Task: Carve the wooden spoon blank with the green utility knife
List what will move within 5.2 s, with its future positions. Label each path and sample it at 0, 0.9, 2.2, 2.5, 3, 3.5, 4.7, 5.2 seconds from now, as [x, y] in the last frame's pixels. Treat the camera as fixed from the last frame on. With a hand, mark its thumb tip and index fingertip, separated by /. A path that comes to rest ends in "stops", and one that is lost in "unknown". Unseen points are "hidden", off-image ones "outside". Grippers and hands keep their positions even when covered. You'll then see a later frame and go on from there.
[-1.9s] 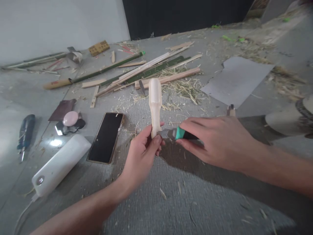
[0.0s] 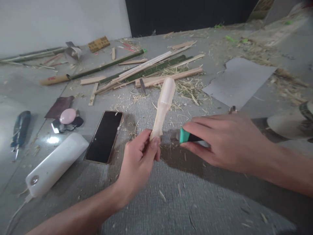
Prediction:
pale wooden spoon blank: [162, 110] [161, 110] [164, 114] [162, 113] [166, 118] [165, 116] [165, 118] [166, 120]
green and black utility knife: [189, 136] [192, 137] [191, 135] [190, 135] [194, 127] [191, 135] [190, 135] [193, 127]
left hand: [157, 138]/[156, 153] [156, 139]/[155, 154] [160, 144]/[160, 160] [161, 144]/[159, 161] [164, 146]/[163, 164] [162, 145]/[162, 164] [164, 145]/[162, 164] [162, 147]/[161, 167]
right hand: [185, 142]/[194, 138] [187, 142]/[194, 138] [187, 138]/[191, 133] [186, 138]/[190, 133] [190, 131]/[194, 126] [187, 138]/[192, 134] [187, 138]/[190, 135] [188, 132]/[193, 128]

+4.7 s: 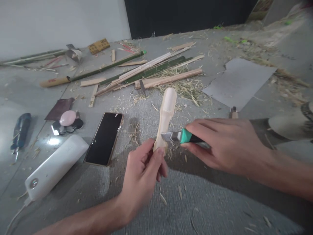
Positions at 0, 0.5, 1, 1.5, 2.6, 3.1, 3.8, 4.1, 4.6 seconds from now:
pale wooden spoon blank: [165, 120] [166, 122] [163, 121] [160, 119] [172, 133] [169, 135] [135, 138] [140, 137] [154, 126]
green and black utility knife: [191, 137] [193, 129] [190, 136] [189, 140] [196, 155] [209, 156] [207, 146] [205, 144] [203, 145]
left hand: [164, 147]/[162, 166] [163, 149]/[161, 169] [161, 147]/[160, 165] [158, 144]/[158, 164] [157, 144]/[159, 166] [151, 140]/[154, 160] [122, 126]/[126, 132] [143, 133]/[134, 126] [158, 140]/[158, 133]
right hand: [188, 140]/[190, 136] [188, 134]/[193, 130] [185, 141]/[192, 137] [182, 147]/[183, 138] [185, 165]/[178, 135] [192, 150]/[191, 144] [191, 141]/[188, 139] stops

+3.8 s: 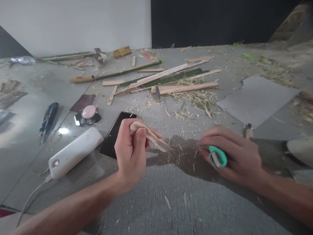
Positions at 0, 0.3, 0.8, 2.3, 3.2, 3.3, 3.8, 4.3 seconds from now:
pale wooden spoon blank: [153, 138] [156, 138] [166, 130] [171, 127] [175, 129] [174, 129] [177, 132] [175, 130]
green and black utility knife: [219, 157] [216, 155] [214, 156] [201, 145] [193, 152] stops
left hand: [143, 125]/[145, 131] [159, 135]/[152, 126] [169, 144]/[169, 137] [169, 145]/[171, 142] [179, 153]/[171, 141] [179, 153]/[171, 143] [179, 152]/[172, 148] [179, 154]/[173, 144]
right hand: [202, 150]/[200, 148] [203, 150]/[198, 149] [201, 150]/[198, 149] [196, 152]/[192, 142] [193, 157]/[186, 144] stops

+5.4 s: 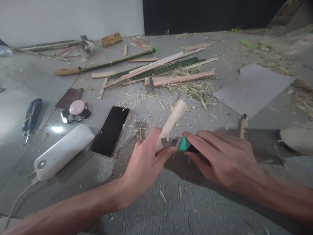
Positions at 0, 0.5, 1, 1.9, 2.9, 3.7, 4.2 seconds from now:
green and black utility knife: [189, 146] [190, 146] [191, 143] [194, 140] [188, 147] stops
left hand: [173, 147]/[163, 148] [174, 149]/[162, 147] [171, 146]/[162, 147] [166, 139]/[158, 149] [172, 150]/[166, 140] [171, 146]/[162, 145] [171, 146]/[164, 142]
right hand: [189, 150]/[185, 139] [189, 151]/[184, 139] [190, 148]/[185, 137] [193, 145]/[186, 132] [188, 151]/[182, 139] [188, 151]/[184, 138] [188, 150]/[184, 137]

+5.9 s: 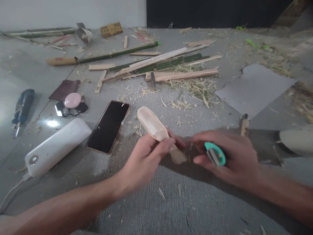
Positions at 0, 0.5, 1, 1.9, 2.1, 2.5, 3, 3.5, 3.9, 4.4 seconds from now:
pale wooden spoon blank: [161, 134] [162, 127] [165, 130] [163, 129] [163, 129] [163, 128] [154, 122] [157, 123] [160, 124] [160, 123]
green and black utility knife: [216, 154] [192, 140] [191, 144] [191, 142] [191, 143] [192, 140] [194, 118] [184, 137] stops
left hand: [174, 139]/[178, 148] [163, 135]/[166, 141] [174, 146]/[163, 143] [172, 141]/[158, 147] [172, 141]/[159, 146] [172, 139]/[159, 144] [157, 127]/[156, 136] [160, 137]/[160, 129] [167, 138]/[164, 118] [167, 136]/[161, 140]
right hand: [193, 154]/[193, 145] [190, 144]/[187, 134] [191, 148]/[185, 137] [191, 148]/[187, 135] [190, 147]/[186, 134] [190, 146]/[188, 132] [190, 123]/[187, 110] [183, 142]/[179, 130] [186, 143]/[180, 129] [186, 142]/[182, 129]

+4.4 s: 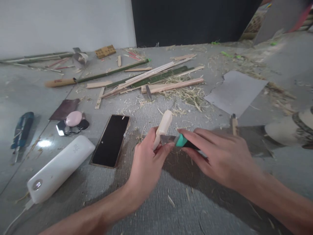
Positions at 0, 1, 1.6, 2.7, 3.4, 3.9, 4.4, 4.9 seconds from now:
pale wooden spoon blank: [161, 131] [153, 129] [176, 149] [174, 146] [156, 153] [160, 125] [176, 128] [178, 131]
green and black utility knife: [186, 142] [192, 137] [215, 130] [215, 131] [205, 141] [204, 143] [191, 153] [192, 154]
left hand: [169, 142]/[163, 147] [158, 130]/[159, 137] [178, 158]/[180, 140] [168, 153]/[179, 147] [185, 161]/[186, 143] [170, 144]/[175, 150] [181, 157]/[183, 152] [181, 153]/[176, 159]
right hand: [186, 146]/[181, 134] [192, 144]/[185, 132] [199, 135]/[196, 120] [194, 136]/[196, 135] [189, 149]/[188, 148] [195, 149]/[193, 149] [187, 160]/[182, 152] [188, 158]/[184, 152]

